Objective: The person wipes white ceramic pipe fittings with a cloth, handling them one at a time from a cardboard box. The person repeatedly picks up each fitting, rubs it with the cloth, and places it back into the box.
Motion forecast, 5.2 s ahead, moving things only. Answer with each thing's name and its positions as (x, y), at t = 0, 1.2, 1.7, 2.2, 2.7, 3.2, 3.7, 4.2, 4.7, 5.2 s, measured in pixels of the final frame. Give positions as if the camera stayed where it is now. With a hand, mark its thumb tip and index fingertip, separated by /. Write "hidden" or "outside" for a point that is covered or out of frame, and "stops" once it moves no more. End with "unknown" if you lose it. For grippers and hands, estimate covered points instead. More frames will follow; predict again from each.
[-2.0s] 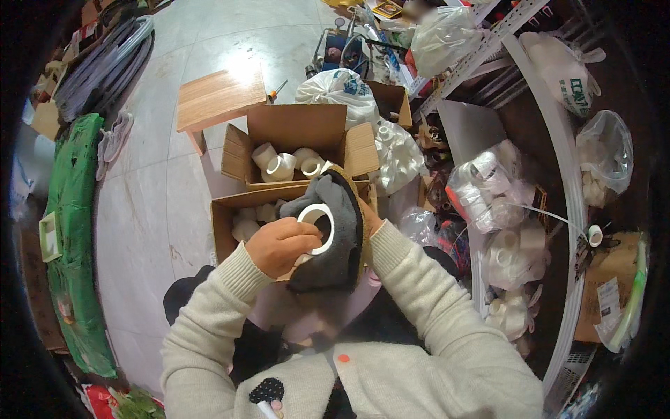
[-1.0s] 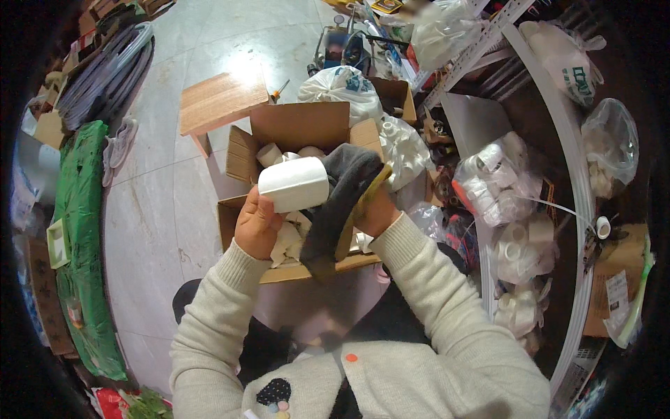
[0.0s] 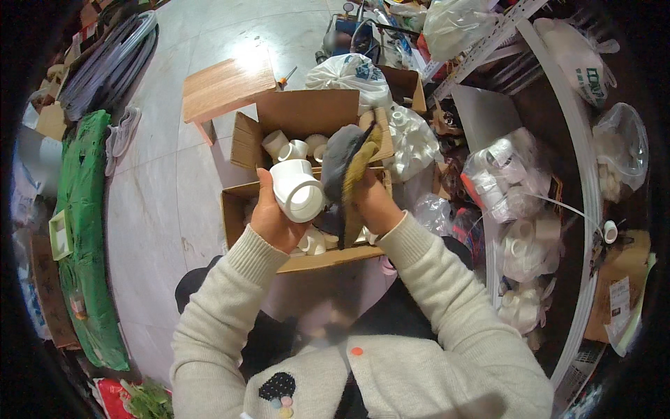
gray and yellow cloth: (349, 173) (322, 258) (394, 180) (430, 169) (423, 171) (375, 178) (342, 210) (332, 185) (342, 196) (341, 171)
white elbow pipe fitting: (297, 190) (303, 193) (278, 155) (297, 151) (291, 154) stops
white reducer pipe fitting: hidden hidden hidden hidden hidden (333, 179) (319, 191) (307, 193) (318, 175) (309, 179)
left hand: (257, 171)/(305, 170) (292, 184)/(291, 170) (278, 143)/(258, 149) (301, 156)/(287, 148) (292, 203)/(290, 197) (319, 180)/(319, 182) (318, 218)/(323, 202) (303, 182)/(311, 184) (319, 199)/(318, 187) (280, 175)/(293, 181)
right hand: (338, 179)/(334, 166) (309, 211)/(294, 220) (412, 163)/(396, 164) (442, 157)/(428, 150) (428, 165)/(415, 157) (350, 203)/(345, 179) (333, 182)/(326, 180) (306, 206)/(312, 168) (338, 162)/(327, 163) (331, 215)/(320, 159)

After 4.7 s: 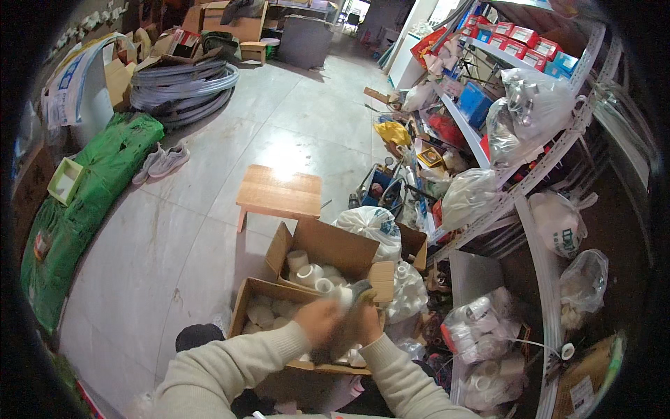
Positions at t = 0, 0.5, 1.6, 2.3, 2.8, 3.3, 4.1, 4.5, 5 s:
gray and yellow cloth: (351, 319) (358, 302) (358, 307) (352, 320) (356, 312) (354, 307) (349, 318) (320, 350) (352, 320)
white reducer pipe fitting: (341, 300) (335, 300) (337, 306) (341, 311) (338, 312) (339, 320) (337, 318) (337, 317) (318, 295)
left hand: (336, 316)/(338, 308) (314, 290)/(324, 297) (334, 311)/(338, 314) (333, 298)/(339, 300) (339, 302)/(338, 301) (340, 302)/(343, 314) (346, 308)/(342, 326) (337, 314)/(332, 299) (305, 266)/(331, 280)
right hand: (357, 294)/(346, 293) (339, 331)/(345, 288) (328, 320)/(341, 289) (341, 312)/(343, 292) (337, 314)/(342, 298) (337, 319)/(344, 298) (330, 326)/(331, 314) (331, 313)/(317, 314) (344, 321)/(338, 310)

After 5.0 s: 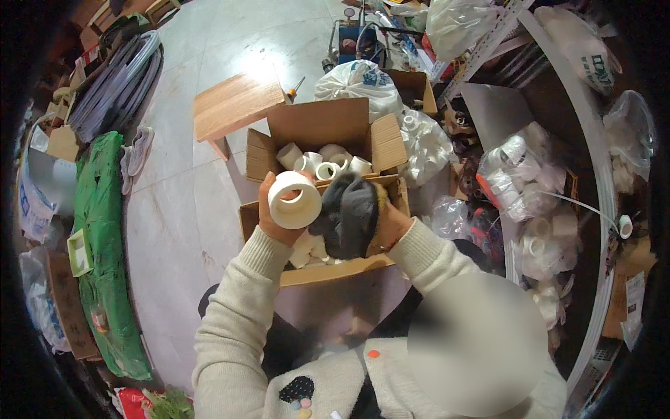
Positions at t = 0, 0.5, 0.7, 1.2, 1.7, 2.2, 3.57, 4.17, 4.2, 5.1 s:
gray and yellow cloth: (351, 215) (347, 209) (354, 195) (346, 214) (350, 209) (365, 197) (344, 228) (333, 203) (334, 203) (375, 187)
white reducer pipe fitting: (294, 201) (305, 202) (319, 219) (320, 214) (321, 227) (315, 219) (299, 188) (299, 194) stops
left hand: (262, 174)/(302, 175) (277, 173)/(312, 179) (309, 189)/(324, 198) (311, 187)/(328, 213) (321, 207)/(330, 224) (313, 187)/(337, 204) (277, 173)/(311, 180) (284, 176)/(318, 183) (285, 176)/(319, 184) (269, 172)/(311, 180)
right hand: (339, 220)/(329, 207) (332, 221)/(326, 196) (325, 222)/(332, 197) (322, 215)/(322, 203) (325, 219)/(335, 201) (355, 187)/(348, 167) (342, 190)/(327, 195) (332, 232)/(338, 221) (333, 231)/(339, 221) (386, 173)/(366, 165)

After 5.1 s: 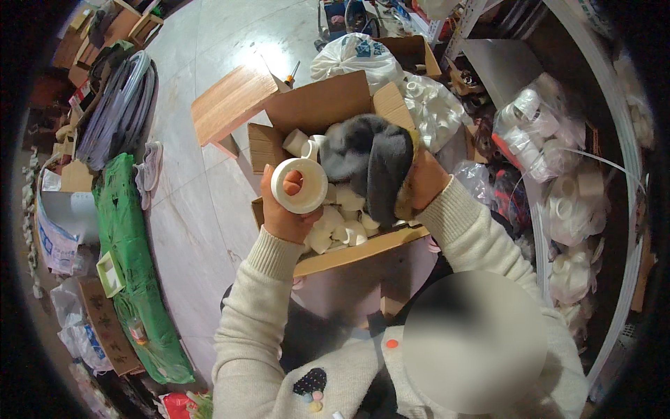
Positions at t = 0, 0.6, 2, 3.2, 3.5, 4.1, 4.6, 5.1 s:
gray and yellow cloth: (372, 164) (363, 203) (443, 124) (364, 235) (361, 174) (364, 218) (345, 177) (355, 178)
white reducer pipe fitting: (299, 185) (330, 192) (292, 161) stops
white elbow pipe fitting: hidden hidden hidden (330, 196) (325, 177) (327, 192) (290, 181) (306, 190)
left hand: (263, 166)/(307, 167) (312, 182)/(324, 172) (362, 186)/(352, 190) (303, 213)/(310, 198) (312, 217)/(323, 196) (302, 193)/(302, 177) (280, 188)/(290, 171) (318, 201)/(298, 178)
right hand: (381, 148)/(359, 142) (335, 192)/(332, 185) (476, 111)/(442, 97) (333, 211)/(320, 207) (343, 186)/(340, 174) (324, 185)/(306, 191) (330, 201)/(324, 179) (337, 191)/(337, 175)

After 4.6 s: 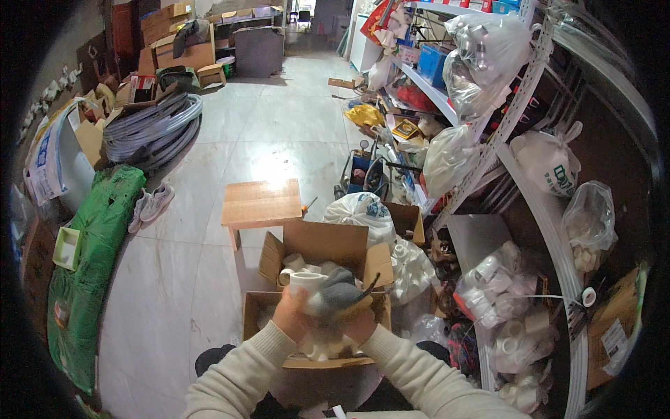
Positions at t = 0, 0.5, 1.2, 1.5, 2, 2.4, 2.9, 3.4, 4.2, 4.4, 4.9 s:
gray and yellow cloth: (341, 299) (349, 301) (339, 336) (354, 295) (324, 348) (349, 339) (356, 317) (356, 323) (336, 299) (353, 309) (358, 345)
white elbow pipe fitting: (307, 286) (318, 296) (325, 306) (324, 310) (319, 305) (308, 300) (323, 321) (332, 301) (319, 333) (325, 311) (322, 295)
left hand: (302, 287)/(307, 280) (327, 305)/(312, 286) (328, 322)/(315, 289) (318, 297)/(324, 295) (317, 298)/(314, 286) (282, 277)/(312, 276) (316, 300)/(330, 298) (330, 327)/(324, 286) (306, 330)/(314, 323) (313, 312)/(319, 293) (313, 294)/(313, 274)
right hand: (325, 311)/(325, 295) (334, 306)/(336, 295) (322, 309)/(314, 307) (328, 313)/(331, 295) (325, 316)/(318, 317) (336, 338)/(326, 327) (346, 308)/(340, 302) (345, 299)/(339, 298) (339, 315)/(340, 309) (336, 302)/(337, 302) (348, 311)/(333, 314)

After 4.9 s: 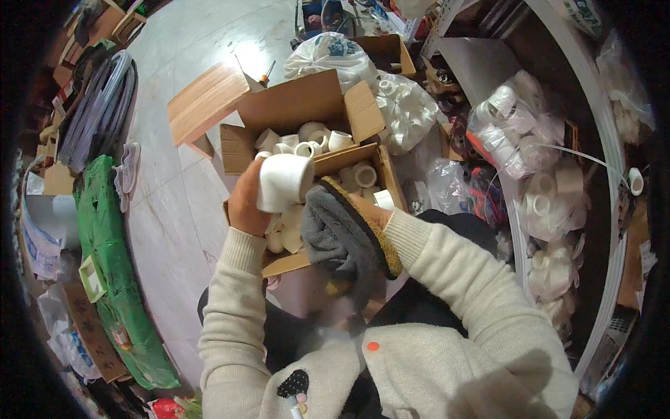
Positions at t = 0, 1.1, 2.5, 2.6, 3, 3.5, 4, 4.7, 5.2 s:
gray and yellow cloth: (345, 237) (406, 136) (313, 178) (311, 156) (306, 170) (327, 178) (315, 180) (309, 202) (307, 176)
white elbow pipe fitting: (285, 181) (285, 150) stops
white elbow pipe fitting: hidden hidden (277, 193) (265, 187) (286, 184) (282, 182) (270, 208) (296, 201) (269, 182)
left hand: (272, 185)/(258, 161) (338, 209)/(331, 200) (273, 196)/(283, 184) (258, 191)/(272, 181) (282, 194)/(292, 183) (274, 178)/(302, 166) (277, 179)/(295, 158) (288, 193)/(306, 180) (263, 195)/(261, 169)
right hand: (318, 195)/(302, 203) (415, 122)/(412, 111) (309, 168)/(302, 156) (298, 192)/(296, 174) (296, 167)/(288, 164) (304, 173)/(291, 172) (297, 202)/(288, 172) (288, 211)/(268, 178) (287, 201)/(282, 170)

